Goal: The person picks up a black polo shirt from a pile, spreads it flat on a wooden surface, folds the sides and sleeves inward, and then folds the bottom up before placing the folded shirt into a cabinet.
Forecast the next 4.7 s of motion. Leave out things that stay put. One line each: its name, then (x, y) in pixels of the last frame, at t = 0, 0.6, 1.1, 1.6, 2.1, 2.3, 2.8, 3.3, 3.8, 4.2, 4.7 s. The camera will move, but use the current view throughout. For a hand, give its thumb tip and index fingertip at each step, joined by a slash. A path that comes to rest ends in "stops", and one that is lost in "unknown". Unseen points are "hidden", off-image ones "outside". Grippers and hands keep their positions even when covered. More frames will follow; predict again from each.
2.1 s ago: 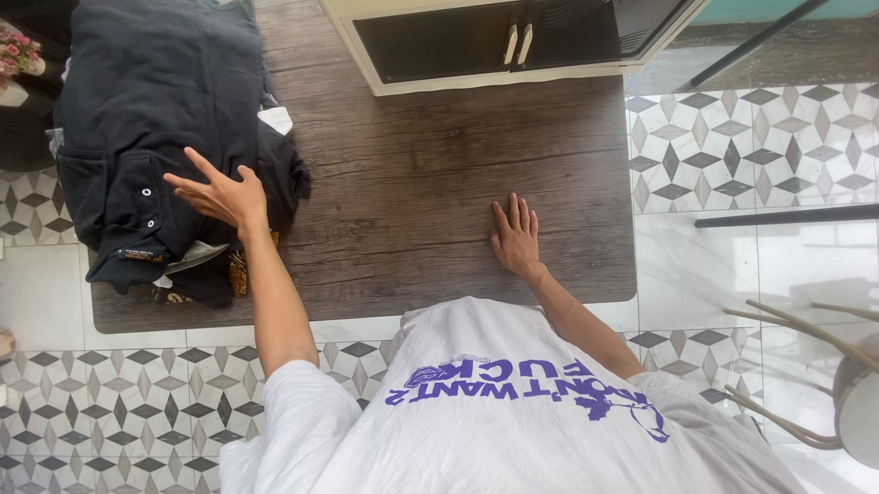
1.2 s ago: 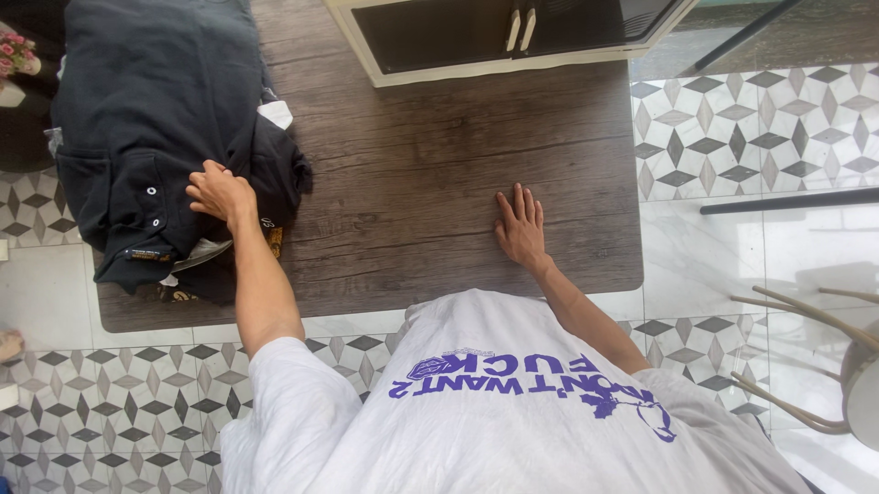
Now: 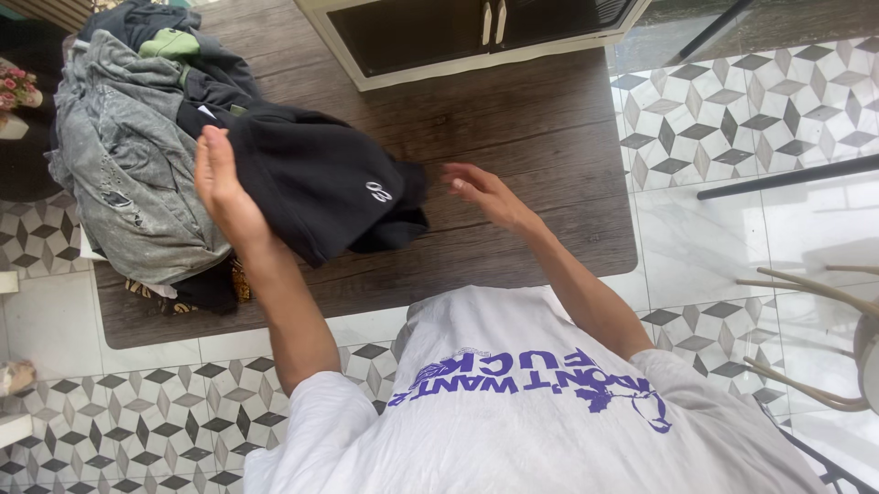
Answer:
black polo shirt: (327, 185) (457, 197) (473, 189) (443, 170) (432, 168) (445, 150) (493, 199) (470, 167) (530, 228) (499, 203) (511, 191)
left hand: (210, 137)/(242, 145) (440, 188)/(412, 155) (499, 250)/(467, 133) (437, 160)/(437, 182) (345, 101)/(358, 113) (342, 54)/(336, 72) (499, 199)/(508, 167) (429, 112)/(418, 93) (517, 244)/(541, 113) (483, 158)/(487, 135) (430, 181)/(417, 89)
right hand: (457, 182)/(448, 166) (487, 155)/(491, 150) (482, 183)/(489, 144) (452, 228)/(456, 174) (517, 216)/(522, 190) (541, 154)/(552, 134) (495, 217)/(505, 153) (552, 157)/(551, 151) (498, 180)/(506, 120) (503, 191)/(509, 153) (543, 151)/(549, 132)

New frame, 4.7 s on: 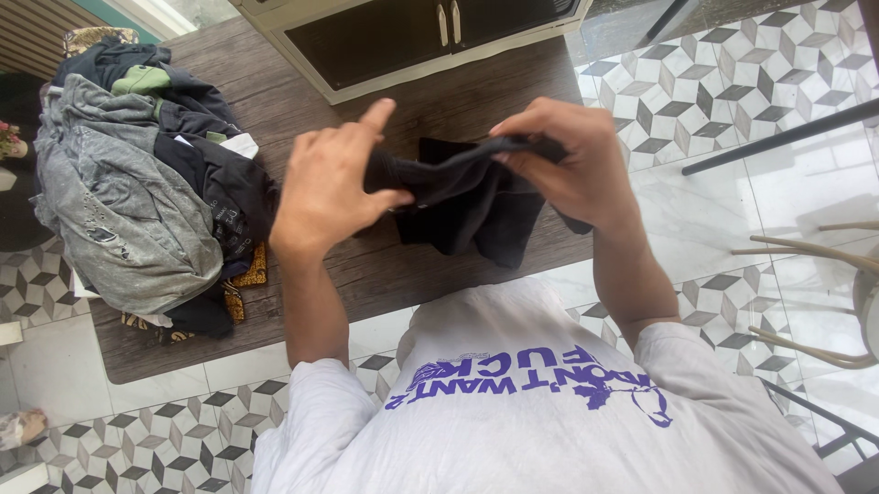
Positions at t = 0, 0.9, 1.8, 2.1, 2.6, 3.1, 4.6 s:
black polo shirt: (467, 192) (409, 144) (401, 170) (348, 170) (401, 148) (314, 43) (447, 162)
left hand: (396, 188)/(370, 99) (422, 88)/(415, 71) (269, 113)/(266, 104) (222, 129)/(221, 118) (177, 97)/(176, 82) (175, 87)/(170, 69) (362, 276)/(359, 281)
right hand: (498, 148)/(501, 129) (439, 179)/(462, 108) (571, 143)/(577, 109) (631, 149)/(641, 136) (673, 81)/(687, 46) unknown

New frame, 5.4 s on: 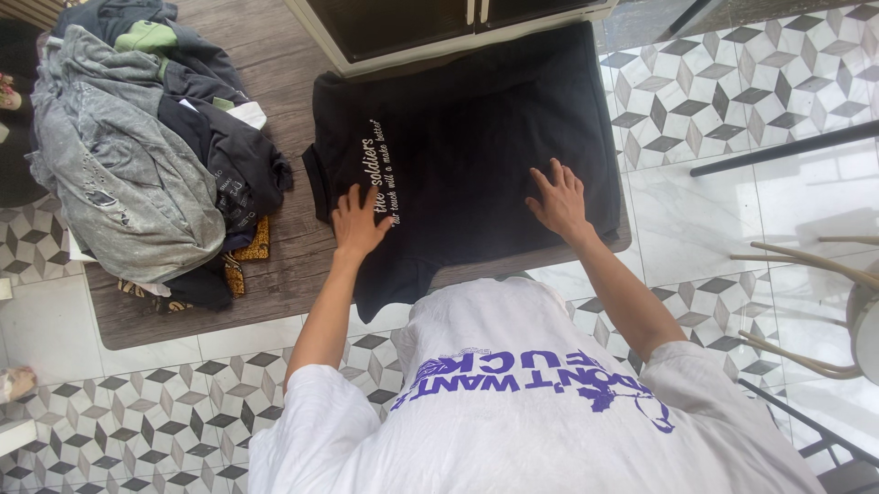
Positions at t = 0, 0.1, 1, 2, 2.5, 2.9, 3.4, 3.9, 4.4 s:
black polo shirt: (464, 165) (464, 165) (464, 165) (471, 196) (470, 199) (464, 165) (458, 171) stops
left hand: (389, 223)/(370, 194) (400, 233)/(383, 198) (369, 137)/(361, 98) (381, 162)/(369, 161) (356, 141)/(350, 140) (357, 88)/(314, 57) (390, 159)/(363, 135) (447, 185)/(435, 157) (397, 196)/(369, 173)
right hand: (531, 203)/(534, 171) (527, 209)/(533, 176) (543, 123)/(536, 89) (563, 119)/(554, 100) (580, 112)/(561, 99) (559, 76)/(574, 29) (530, 135)/(537, 103) (463, 180)/(462, 150) (538, 156)/(553, 127)

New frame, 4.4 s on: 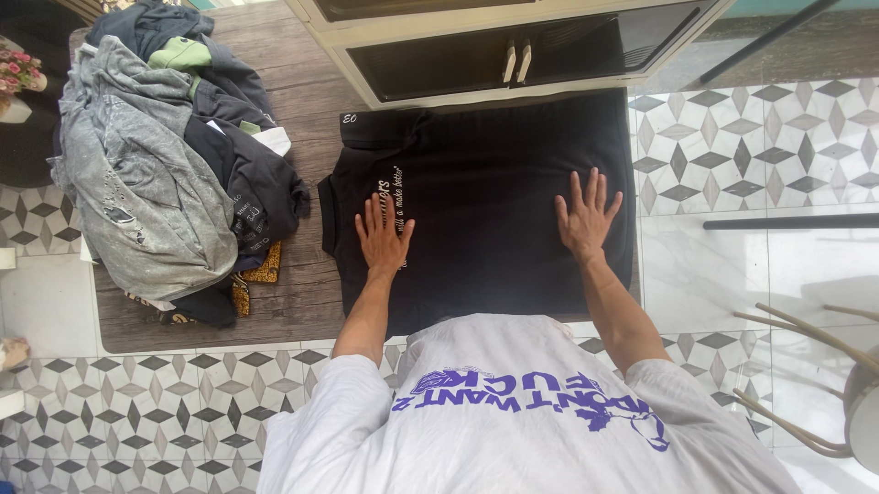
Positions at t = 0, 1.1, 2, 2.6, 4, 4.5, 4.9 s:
left hand: (412, 222)/(388, 196) (415, 253)/(393, 226) (396, 286)/(373, 261) (398, 259)/(378, 237) (421, 238)/(407, 214) (398, 182)/(378, 160) (389, 164)/(366, 139)
right hand: (556, 199)/(573, 173) (566, 236)/(585, 212) (562, 269)/(582, 245) (523, 252)/(531, 226) (589, 203)/(614, 189) (559, 161)/(575, 137) (534, 149)/(544, 121)

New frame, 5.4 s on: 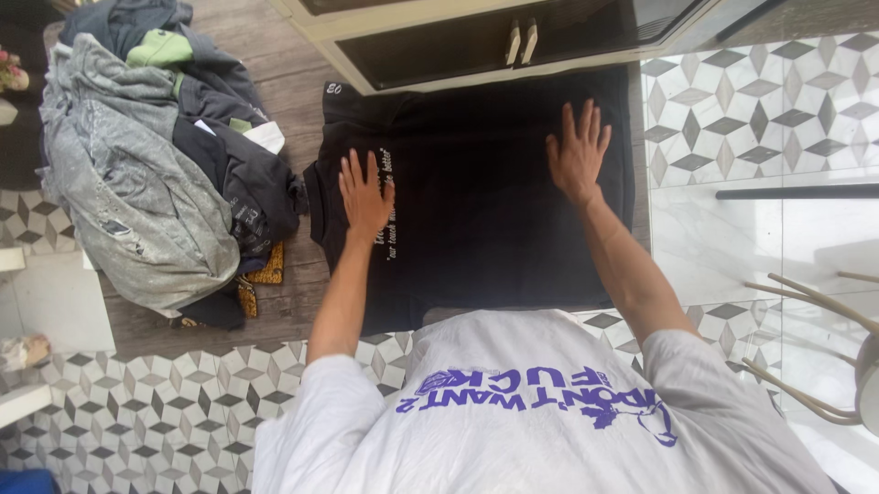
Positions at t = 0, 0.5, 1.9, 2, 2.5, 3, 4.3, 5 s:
left hand: (392, 180)/(371, 150) (393, 240)/(374, 218) (384, 327)/(331, 328) (375, 326)/(330, 329) (349, 331)/(356, 332) (313, 251)/(310, 259) (374, 258)/(348, 237) (467, 239)/(455, 208)
right hand: (551, 136)/(570, 102) (572, 224)/(590, 194) (598, 312)/(593, 301) (599, 312)/(593, 301) (603, 308)/(601, 299) (628, 233)/(618, 217) (582, 244)/(591, 217) (491, 237)/(492, 207)

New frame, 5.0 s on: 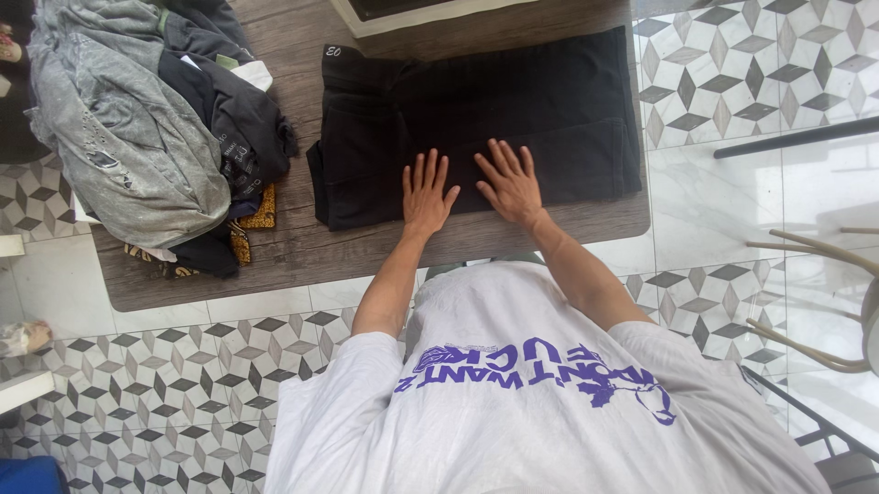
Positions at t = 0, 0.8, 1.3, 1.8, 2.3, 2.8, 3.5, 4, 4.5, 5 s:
black polo shirt: (478, 134) (478, 134) (478, 134) (478, 134) (478, 134) (474, 143) (461, 144) (466, 139) stops
left hand: (455, 187)/(443, 157) (415, 190)/(389, 166) (405, 208)/(388, 186) (373, 157)/(370, 109) (361, 147)/(331, 110) (360, 138)/(337, 121) (399, 177)/(391, 162) (435, 216)/(434, 196) (387, 179)/(376, 169) (382, 177)/(376, 170)
right hand: (479, 182)/(479, 153) (556, 154)/(577, 125) (529, 191)/(539, 162) (531, 193)/(541, 164) (532, 195)/(542, 165) (525, 193)/(534, 164) (428, 149)/(401, 164) (427, 163)/(437, 147) (427, 153)/(397, 139) (407, 149)/(420, 139)

